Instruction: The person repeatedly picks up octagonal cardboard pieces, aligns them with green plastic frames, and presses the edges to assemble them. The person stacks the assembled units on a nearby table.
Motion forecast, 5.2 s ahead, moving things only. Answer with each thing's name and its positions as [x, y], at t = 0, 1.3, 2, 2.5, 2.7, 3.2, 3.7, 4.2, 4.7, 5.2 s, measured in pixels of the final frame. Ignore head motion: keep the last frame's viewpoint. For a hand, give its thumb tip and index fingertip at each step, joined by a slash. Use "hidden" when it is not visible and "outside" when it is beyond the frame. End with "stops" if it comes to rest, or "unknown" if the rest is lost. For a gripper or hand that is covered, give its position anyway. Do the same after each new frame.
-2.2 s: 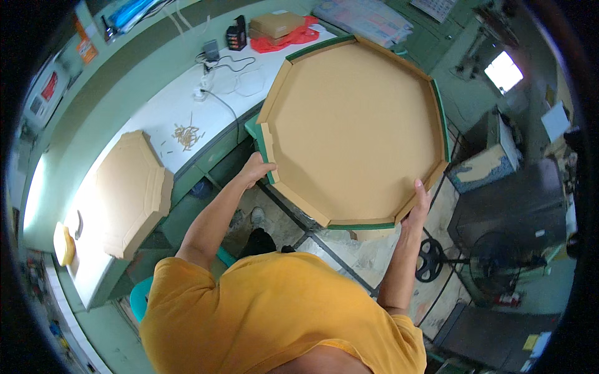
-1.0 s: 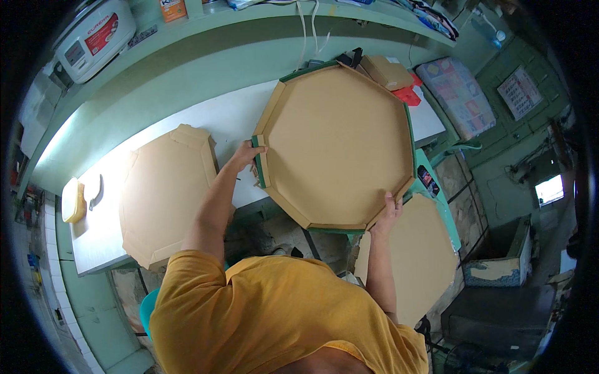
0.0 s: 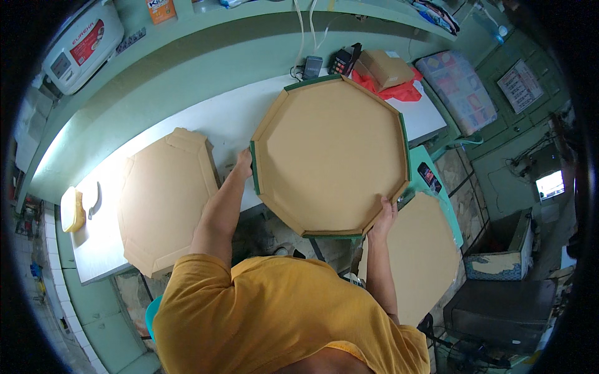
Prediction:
octagonal cardboard tray with green edges: [330, 157] [188, 194] [162, 200] [177, 200] [178, 201] [180, 205] [186, 207] [193, 203] stops
pile of small cardboard scraps: [260, 169] [260, 169] [260, 169] [269, 165] [275, 167] stops
stack of flat octagonal cardboard sheets: [167, 200] [167, 200] [167, 200] [167, 200] [167, 200] [175, 202] [184, 197] [198, 202] stops
left hand: [250, 144]/[258, 146] [137, 227]/[132, 222] [204, 235]/[201, 230] [226, 235]/[221, 223] [179, 236]/[166, 227] [120, 241]/[120, 248] [126, 224]/[132, 227] [116, 186]/[121, 186] [393, 244]/[395, 243] [376, 208]/[369, 205]
right hand: [384, 197]/[387, 188] [238, 181]/[236, 185] [230, 196]/[224, 179] [248, 168]/[248, 154] [268, 155]/[270, 142] [224, 163]/[221, 168] [227, 166]/[227, 172] [257, 173]/[272, 153] [405, 279]/[414, 269] [422, 293]/[423, 295]

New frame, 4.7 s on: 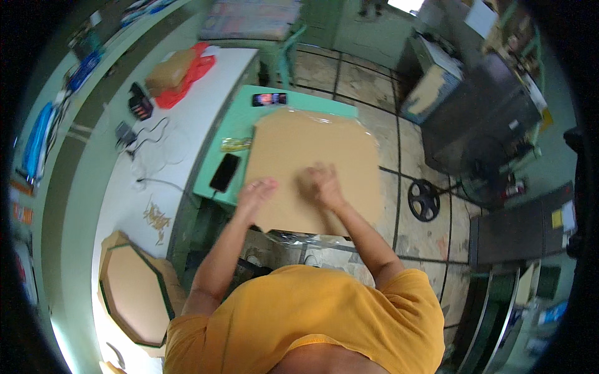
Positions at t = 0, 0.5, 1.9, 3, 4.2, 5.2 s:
octagonal cardboard tray with green edges: [314, 173] [313, 171] [357, 65] [332, 153] [324, 178] [323, 172]
left hand: [260, 183]/[267, 178] [243, 168]/[239, 172] [258, 79]/[228, 66] [288, 166]/[275, 163] [305, 222]/[304, 215] [316, 224]/[312, 216]
right hand: [314, 192]/[310, 177] [362, 181]/[367, 181] [457, 128]/[494, 120] [392, 150]/[396, 128] [350, 241]/[351, 210] [344, 224]/[345, 216]

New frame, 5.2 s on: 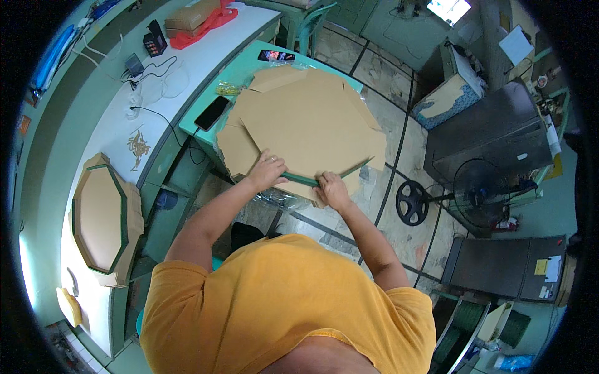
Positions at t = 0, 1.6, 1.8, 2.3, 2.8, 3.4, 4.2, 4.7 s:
octagonal cardboard tray with green edges: [305, 128] [285, 93] [260, 90] [198, 76] [178, 66] [189, 93] [293, 127] [294, 130]
left hand: [286, 181]/[284, 171] [201, 134]/[211, 129] [184, 140]/[195, 135] [124, 121]/[138, 121] [134, 123]/[134, 117] [134, 129]/[139, 125] [241, 154]/[250, 142] [251, 169]/[253, 166]
right hand: [316, 189]/[319, 181] [355, 130]/[356, 124] [332, 123]/[331, 120] [256, 92]/[264, 91] [237, 80]/[244, 81] [239, 101]/[239, 103] [337, 176]/[343, 169] [310, 169]/[309, 166]

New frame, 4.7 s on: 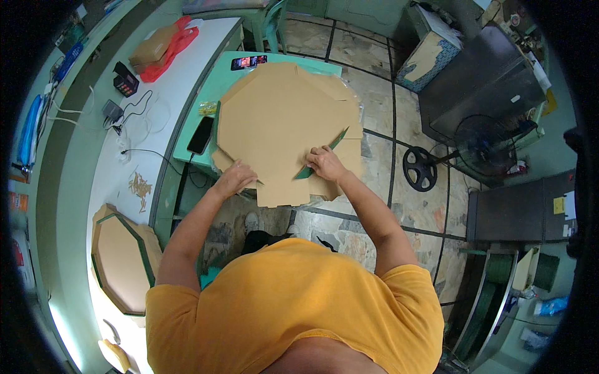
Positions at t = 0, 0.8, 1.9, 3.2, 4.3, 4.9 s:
octagonal cardboard tray with green edges: [285, 131] [280, 132] [285, 120] [231, 117] [148, 123] [163, 134]
left hand: [254, 180]/[255, 176] [262, 184]/[262, 176] [262, 182]/[258, 177] [172, 174]/[182, 168] [124, 179]/[123, 179] [128, 189]/[132, 185]
right hand: [311, 165]/[309, 162] [313, 199]/[310, 165] [298, 183]/[297, 178] [298, 122]/[300, 119] [189, 124]/[196, 120] [212, 132]/[213, 132]

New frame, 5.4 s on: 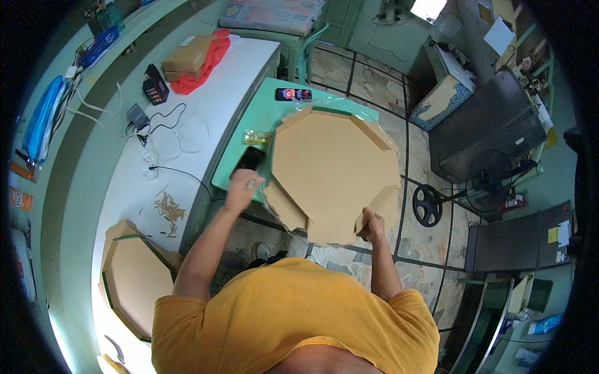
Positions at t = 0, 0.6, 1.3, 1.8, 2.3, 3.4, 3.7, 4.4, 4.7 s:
octagonal cardboard tray with green edges: [332, 173] [332, 174] [334, 166] [332, 166] [332, 157] [208, 165] [192, 139] [181, 141] [190, 144]
left hand: [256, 185]/[257, 182] [305, 214]/[303, 211] [308, 215]/[305, 205] [312, 216]/[309, 205] [311, 214]/[301, 208] [185, 227]/[179, 228] [149, 208]/[160, 208] [151, 194]/[149, 196] [135, 196]/[144, 190]
right hand: [368, 212]/[367, 214] [352, 208]/[352, 204] [349, 212]/[354, 205] [344, 219]/[345, 208] [338, 219]/[338, 211] [283, 162]/[282, 158] [249, 138]/[248, 130] [242, 139]/[241, 131] [249, 140]/[249, 137]

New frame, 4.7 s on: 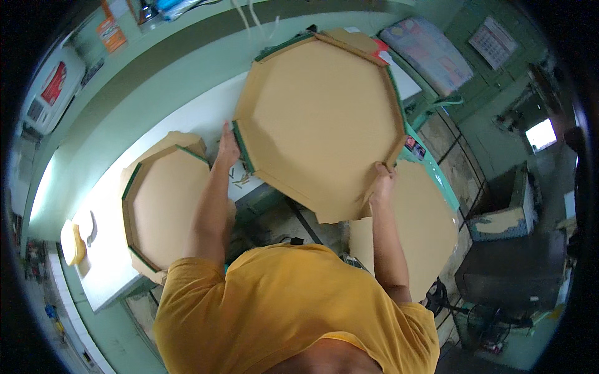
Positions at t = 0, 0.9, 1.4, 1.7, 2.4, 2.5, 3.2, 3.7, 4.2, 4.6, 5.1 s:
octagonal cardboard tray with green edges: [320, 124] [410, 235] [411, 239] [411, 239] [418, 232] [417, 231] [414, 231] [410, 173] [357, 145] [301, 98] [296, 94]
left hand: [229, 125]/[240, 126] [367, 217]/[371, 214] [371, 253]/[371, 249] [369, 253]/[371, 248] [376, 247]/[371, 241] [378, 245]/[371, 240] [374, 254]/[376, 247] [360, 232]/[352, 223] [278, 192]/[276, 185] [248, 147]/[246, 147] [230, 126]/[231, 124]
right hand: [375, 163]/[376, 160] [414, 280]/[422, 276] [401, 274]/[403, 273] [387, 287]/[401, 275] [402, 273]/[405, 268] [402, 270]/[406, 265] [389, 274]/[393, 268] [372, 253]/[374, 247] [429, 201]/[429, 182] [367, 142]/[368, 137] [364, 133]/[365, 126]

